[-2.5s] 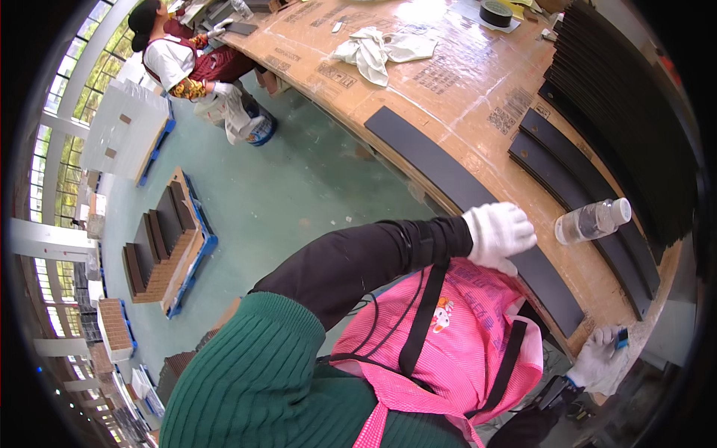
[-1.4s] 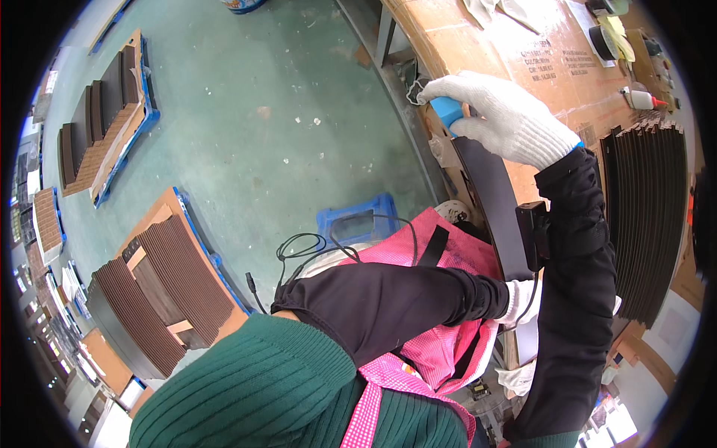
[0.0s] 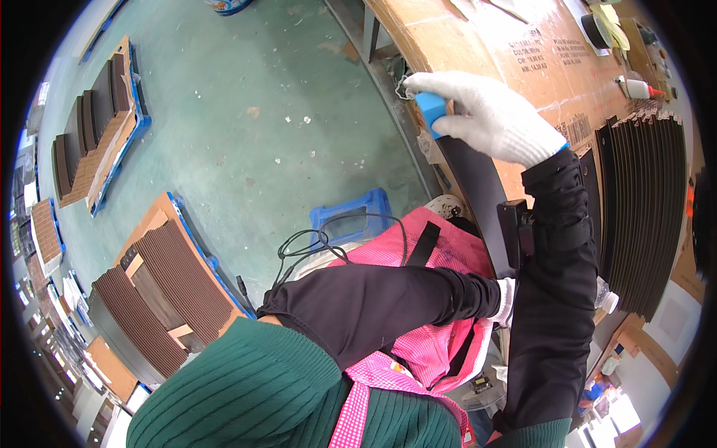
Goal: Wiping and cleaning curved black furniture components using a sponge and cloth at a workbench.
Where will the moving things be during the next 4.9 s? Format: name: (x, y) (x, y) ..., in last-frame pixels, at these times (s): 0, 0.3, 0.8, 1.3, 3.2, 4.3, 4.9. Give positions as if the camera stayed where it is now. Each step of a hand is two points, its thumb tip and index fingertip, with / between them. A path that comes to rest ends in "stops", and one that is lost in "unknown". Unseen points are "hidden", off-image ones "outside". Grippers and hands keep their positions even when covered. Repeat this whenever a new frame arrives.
black furniture panel: hidden hidden hidden hidden (497, 225) (503, 224) (495, 245)
blue sponge block: (431, 111) (530, 107) (533, 233) (453, 137) (506, 276) (520, 333) (542, 335)
right hand: (436, 119)/(408, 79) (527, 124)/(530, 75) (523, 245)/(557, 204) (472, 120)/(442, 131) (530, 280)/(500, 268) (527, 339)/(525, 328) (542, 344)/(547, 327)

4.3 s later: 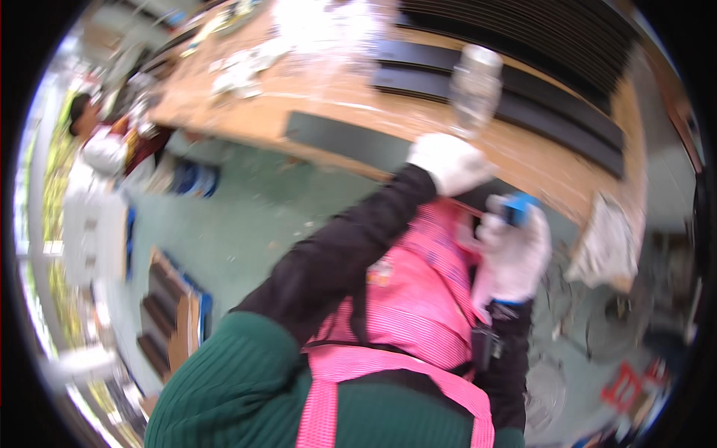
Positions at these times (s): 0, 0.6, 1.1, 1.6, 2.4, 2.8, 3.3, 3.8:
black furniture panel: (392, 153) (412, 173) (407, 170) (411, 179) (425, 195) (496, 18) (527, 50) (516, 55)
blue sponge block: (516, 209) (562, 188) (561, 185) (556, 181) (602, 212) (598, 217) (601, 212) (603, 208)
left hand: (488, 173)/(465, 172) (399, 148)/(395, 131) (222, 154)/(207, 150) (395, 201)/(405, 153) (387, 205)/(398, 160) (261, 76)/outside (499, 48)/(492, 24) (503, 67)/(499, 48)
right hand: (534, 207)/(514, 199) (578, 197)/(564, 178) (576, 192)/(563, 174) (575, 190)/(565, 175) (610, 217)/(602, 197) (601, 227)/(594, 211) (599, 230)/(588, 211) (599, 226)/(590, 207)

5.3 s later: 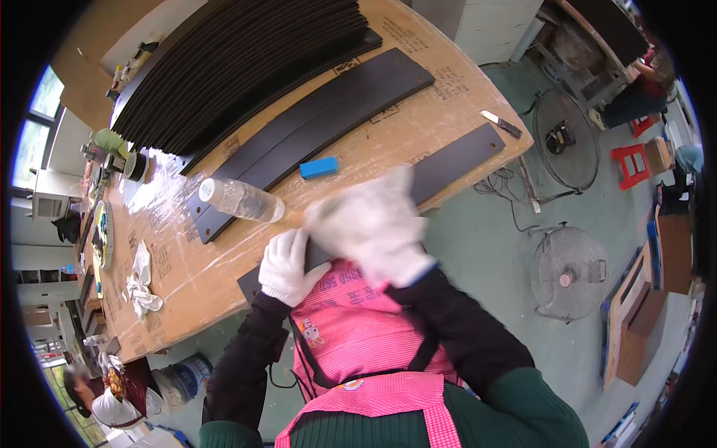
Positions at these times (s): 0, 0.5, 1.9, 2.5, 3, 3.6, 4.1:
black furniture panel: (419, 183) (359, 219) (376, 206) (314, 245) (304, 246) (302, 247) (293, 252)
off-white wiping cloth: (356, 213) (410, 169) (325, 234) (234, 282) (261, 278) (238, 288) (235, 287)
left hand: (324, 268)/(305, 228) (306, 279)/(289, 239) (300, 280)/(275, 241) (254, 296)/(231, 265) stops
right hand: (347, 215)/(356, 207) (399, 175)/(401, 164) (334, 262)/(324, 236) (251, 320)/(236, 309) (282, 273)/(273, 268) (256, 288)/(246, 283) (261, 281)/(249, 275)

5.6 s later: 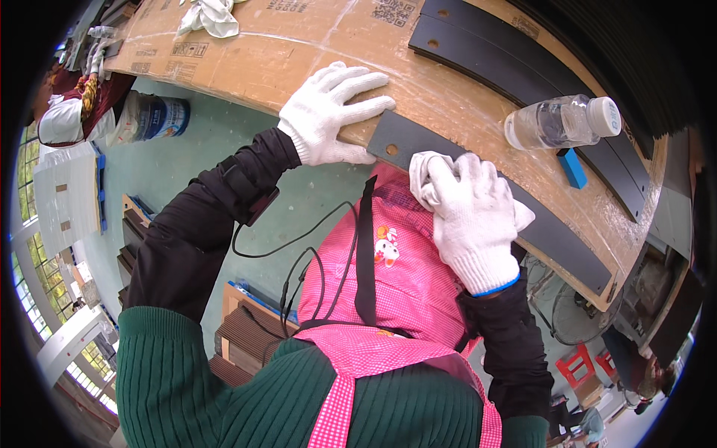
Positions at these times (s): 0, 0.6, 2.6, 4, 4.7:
black furniture panel: (521, 205) (523, 207) (495, 195) (506, 204) (519, 214)
off-white wiping cloth: (435, 179) (415, 164) (526, 235) (598, 261) (591, 265)
left hand: (363, 153)/(389, 101) (361, 152)/(386, 99) (344, 144)/(374, 95) (350, 94)/(344, 78) (373, 152)/(406, 108)
right hand: (445, 204)/(443, 174) (421, 183)/(415, 157) (535, 234)/(538, 223) (615, 264)/(625, 257) (598, 266)/(602, 261)

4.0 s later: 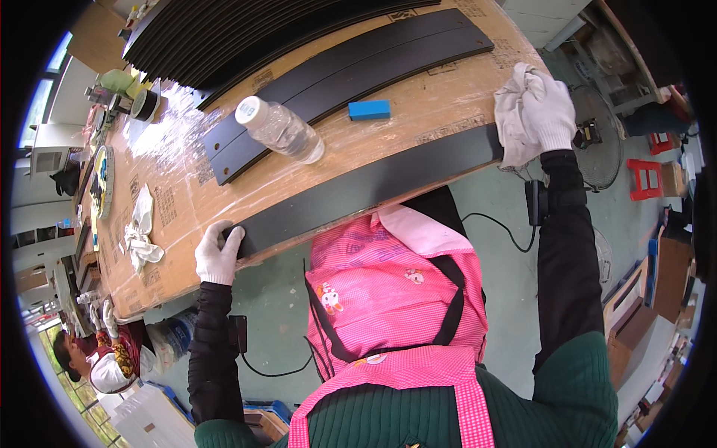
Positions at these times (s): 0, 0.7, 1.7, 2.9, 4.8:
black furniture panel: (370, 188) (388, 181) (398, 176) (378, 190) (311, 218)
off-white wiping cloth: (516, 112) (508, 126) (514, 145) (524, 168) (334, 222)
left hand: (237, 232)/(229, 226) (279, 249)/(262, 210) (275, 249)/(258, 211) (254, 259)/(234, 224) (259, 265)/(233, 232)
right hand: (529, 93)/(529, 76) (513, 117)/(513, 109) (535, 114)/(538, 114) (517, 138)/(525, 132) (327, 234)/(307, 222)

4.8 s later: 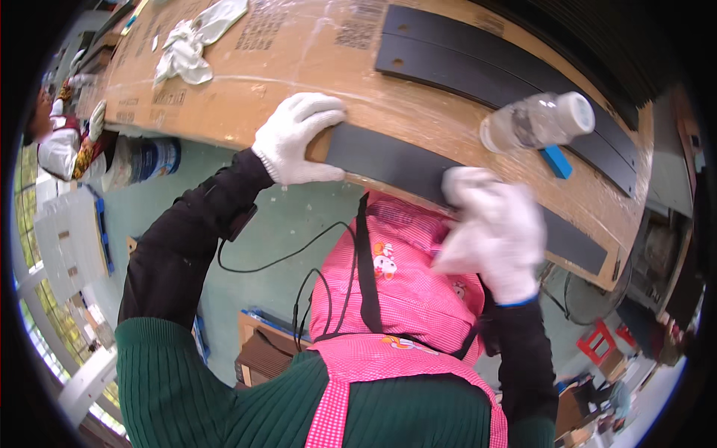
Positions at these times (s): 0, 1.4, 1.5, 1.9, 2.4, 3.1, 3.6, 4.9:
black furniture panel: (437, 179) (491, 195) (497, 193) (473, 166) (525, 194) (458, 190) stops
blue sponge block: (557, 161) (557, 161) (557, 161) (557, 161) (595, 217) (583, 246) (582, 239) (587, 222)
off-white wiping cloth: (468, 213) (544, 225) (570, 242) (606, 237) (630, 256) stops
left hand: (334, 167)/(342, 115) (330, 159)/(339, 103) (322, 154)/(338, 104) (285, 136)/(306, 87) (500, 218)/(531, 185) (419, 204)/(451, 157) stops
right hand: (459, 220)/(460, 198) (531, 224)/(535, 201) (574, 235)/(585, 225) (606, 197)/(625, 187) (598, 223)/(586, 213) (577, 247)/(582, 238) (572, 237)/(582, 228) (576, 226)/(583, 210)

